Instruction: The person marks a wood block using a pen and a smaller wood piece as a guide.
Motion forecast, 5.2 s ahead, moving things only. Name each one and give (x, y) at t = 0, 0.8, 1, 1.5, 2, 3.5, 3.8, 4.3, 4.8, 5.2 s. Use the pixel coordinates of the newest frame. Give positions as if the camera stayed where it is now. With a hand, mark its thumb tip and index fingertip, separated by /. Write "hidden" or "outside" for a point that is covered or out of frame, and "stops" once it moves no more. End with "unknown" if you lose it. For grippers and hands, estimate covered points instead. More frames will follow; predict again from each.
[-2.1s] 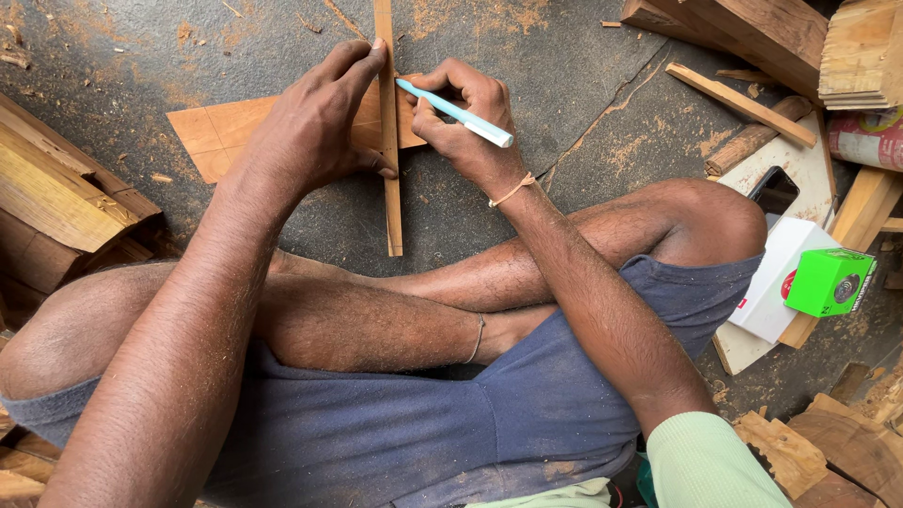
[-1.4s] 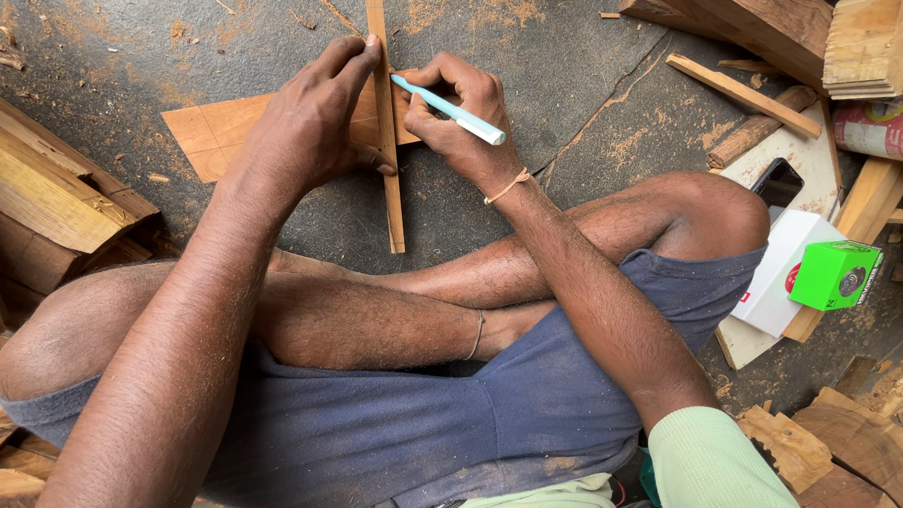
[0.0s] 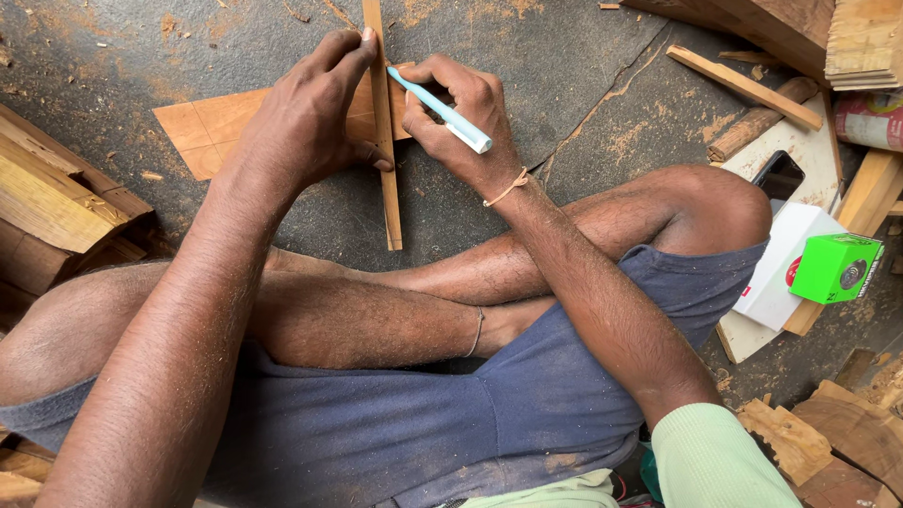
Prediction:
light blue pen: (439, 110) (463, 84) (403, 100) (548, 45) outside (388, 171) (404, 168) (563, 121) (570, 126) (605, 108)
thin wooden guide strip: (382, 116) (383, 105) (383, 105) (234, 25) (339, 56) (333, 112) (338, 107) outside (496, 49) (516, 38)
flat reddish wood plank: (282, 130) (282, 130) (295, 130) outside outside outside stops
pale layered wood block: hidden hidden hidden hidden hidden (201, 389) (194, 404) (231, 453) (427, 90) (385, 143)
left hand: (384, 171)/(371, 35) (351, 106)/outside (391, 78)/outside outside outside (274, 429)/(196, 415) (255, 437)/(188, 437) outside/(233, 461) (398, 183)/(401, 115) (350, 173)/(355, 124)
right hand: (408, 96)/(405, 81) (430, 133)/(428, 49) (401, 133)/(385, 70) (469, 67)/(536, 19) outside (378, 173)/(366, 157) (396, 168)/(381, 154) (508, 125)/(515, 112) (550, 118)/(555, 106) (570, 83)/(578, 82)

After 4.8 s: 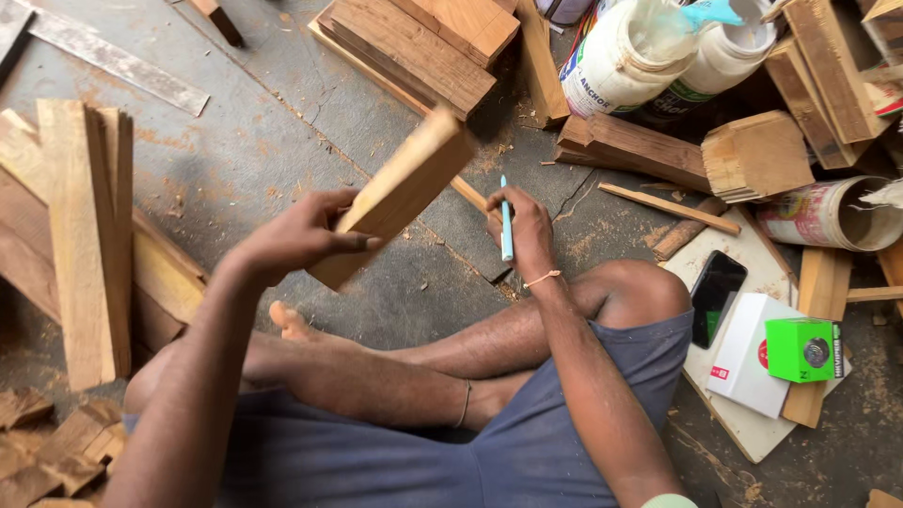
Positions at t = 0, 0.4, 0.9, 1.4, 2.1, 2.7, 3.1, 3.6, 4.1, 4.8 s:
light blue pen: (505, 219) (513, 199) (470, 222) (440, 234) stops
thin wooden guide strip: (460, 185) (467, 175) (473, 171) stops
pale layered wood block: (392, 198) (385, 248) (350, 239) stops
left hand: (369, 245)/(377, 213) (358, 266)/(365, 238) (351, 232)/(357, 218) (378, 254)/(368, 218) stops
right hand: (490, 215)/(491, 207) (486, 187)/(495, 187) (430, 203)/(427, 202) (400, 226)/(398, 217) stops

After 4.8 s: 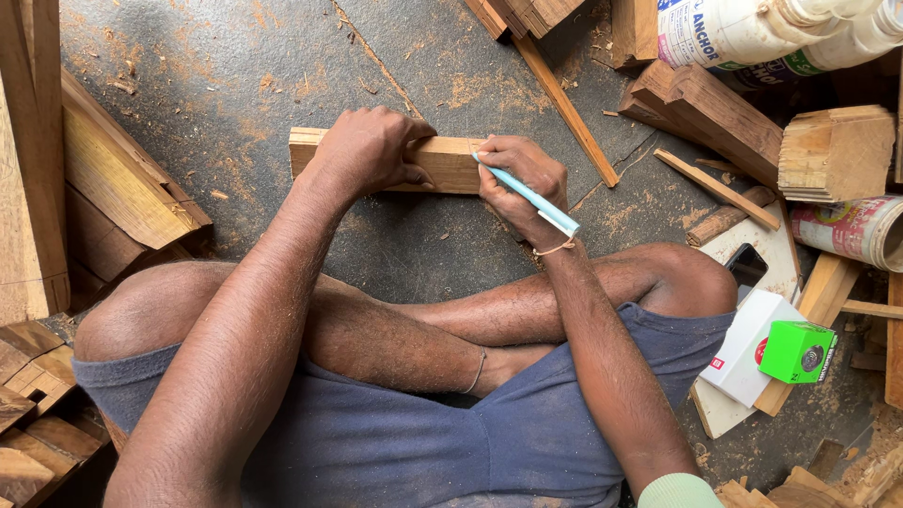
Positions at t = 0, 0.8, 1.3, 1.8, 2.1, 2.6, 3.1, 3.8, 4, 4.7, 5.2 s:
light blue pen: (526, 193) (526, 190) (526, 191) (542, 171) (530, 173) (529, 174) (526, 178) (524, 178) (528, 177) (553, 170) (531, 177)
pale layered wood block: (391, 161) (389, 159) (390, 159) (381, 150) (380, 148) (381, 149) (381, 148) (379, 148) (380, 147) (462, 172) (481, 168)
left hand: (427, 186)/(426, 135) (415, 201)/(430, 129) (416, 202)/(433, 127) (402, 172)/(428, 129) (400, 180)/(429, 126) (400, 190)/(430, 127) (398, 187)/(429, 128) (398, 185)/(429, 126) (399, 186)/(430, 124) (372, 186)/(388, 119) (403, 180)/(418, 121)
right hand: (479, 165)/(484, 160) (478, 163)/(482, 157) (479, 162)/(482, 156) (483, 170)/(483, 161) (473, 190)/(474, 183) (470, 191)/(474, 184) (469, 190)/(475, 184) (469, 190)/(474, 184) (472, 188)/(476, 183) (492, 161)/(491, 158) (474, 178)/(475, 172)

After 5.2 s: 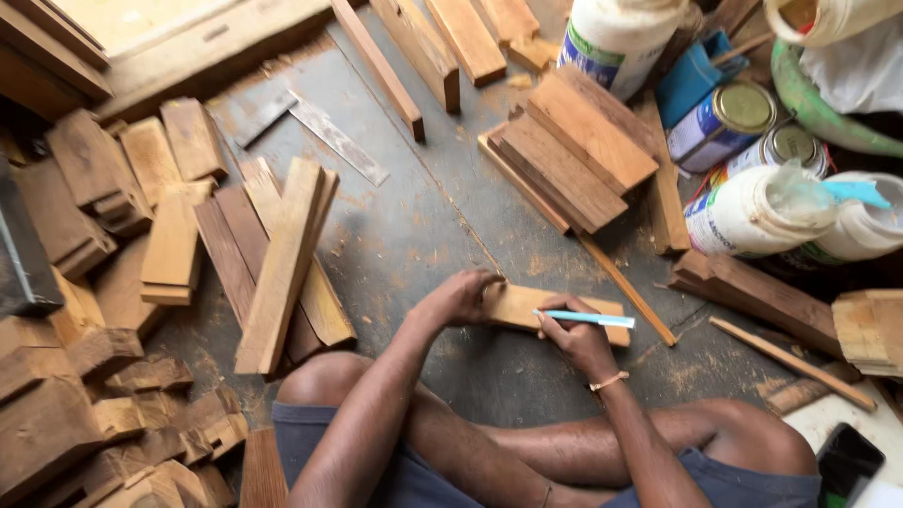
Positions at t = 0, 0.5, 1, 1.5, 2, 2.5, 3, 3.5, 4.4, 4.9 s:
light blue pen: (584, 317) (573, 299) (559, 312) (555, 309) (552, 310) (552, 312) (572, 316) (563, 330) stops
pale layered wood block: (547, 312) (565, 321) stops
right hand: (540, 316)/(541, 312) (533, 321)/(531, 309) (518, 328)/(521, 321) (516, 330)/(517, 323) (513, 330)/(517, 323) (513, 331)/(516, 324) (530, 302)/(535, 299) stops

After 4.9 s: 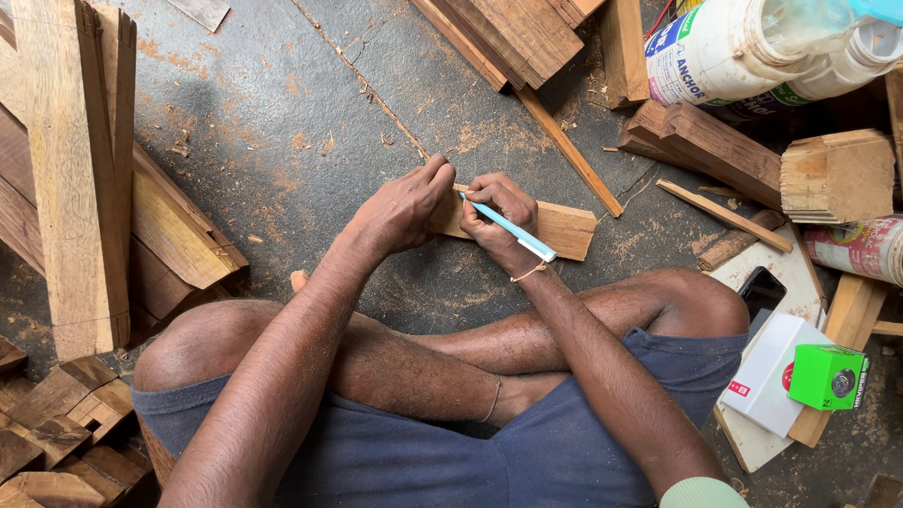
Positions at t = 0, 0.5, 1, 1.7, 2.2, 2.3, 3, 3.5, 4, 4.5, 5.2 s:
light blue pen: (508, 227) (513, 219) (509, 203) (493, 225) (488, 242) (485, 249) (470, 246) (472, 233) (476, 226) (457, 247) (452, 247)
pale layered wood block: (506, 224) (508, 222) (488, 214) (495, 261) (495, 261) (495, 261) (495, 261) (495, 261) (473, 217) (449, 238) (444, 244)
left hand: (428, 226)/(443, 183) (426, 218)/(440, 181) (411, 195)/(417, 161) outside outside outside outside (218, 317)/(149, 264) (381, 215)/(389, 173) (83, 283)/outside (258, 481)/(160, 496)
right hand: (464, 200)/(473, 200) (466, 196)/(473, 194) (471, 196)/(479, 169) (460, 227)/(468, 201) (456, 260)/(466, 207) (452, 272)/(464, 211) (457, 257)/(454, 205) (451, 256)/(455, 210) (452, 246)/(452, 201) (436, 269)/(422, 231) (425, 268)/(419, 224)

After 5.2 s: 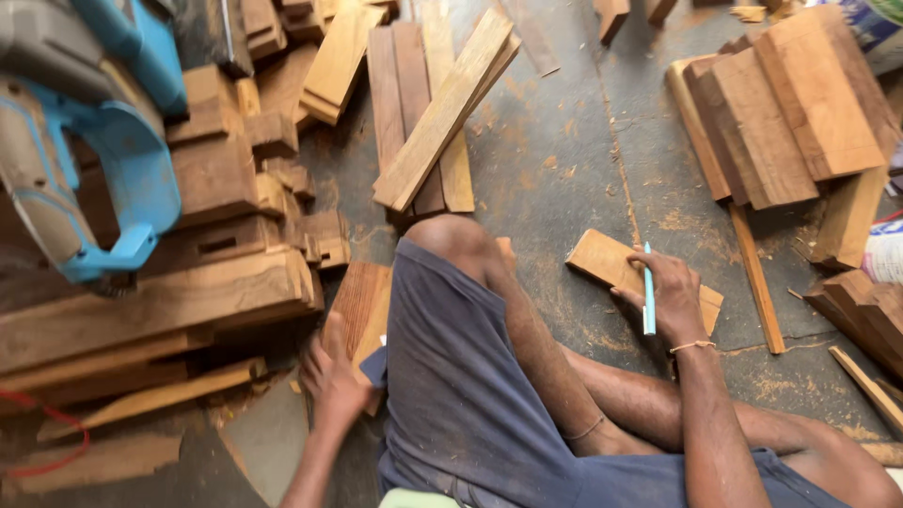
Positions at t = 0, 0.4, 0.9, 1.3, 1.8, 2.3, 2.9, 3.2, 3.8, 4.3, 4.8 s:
light blue pen: (648, 289) (652, 289) (661, 305) (756, 314) (731, 329) (673, 302) (680, 260) (677, 256) (671, 255) stops
thin wooden guide strip: (755, 277) (755, 277) (755, 277) (745, 265) (693, 260) (614, 244) (615, 240) stops
pale layered wood block: (645, 282) (649, 283) (656, 291) (671, 284) (601, 228) (593, 224) stops
left hand: (380, 359)/(330, 314) (380, 370)/(356, 327) (361, 322)/(341, 301) (658, 318)/(716, 260) (603, 237)/(639, 195) (613, 277)/(643, 212) (617, 280)/(653, 203) stops
right hand: (612, 293)/(632, 257) (615, 294)/(637, 258) (640, 299)/(663, 268) (753, 304)/(777, 291) (709, 301)/(730, 295) (658, 264)/(662, 261) (659, 242)/(661, 230) (657, 238)/(660, 228) (652, 235)/(655, 227) stops

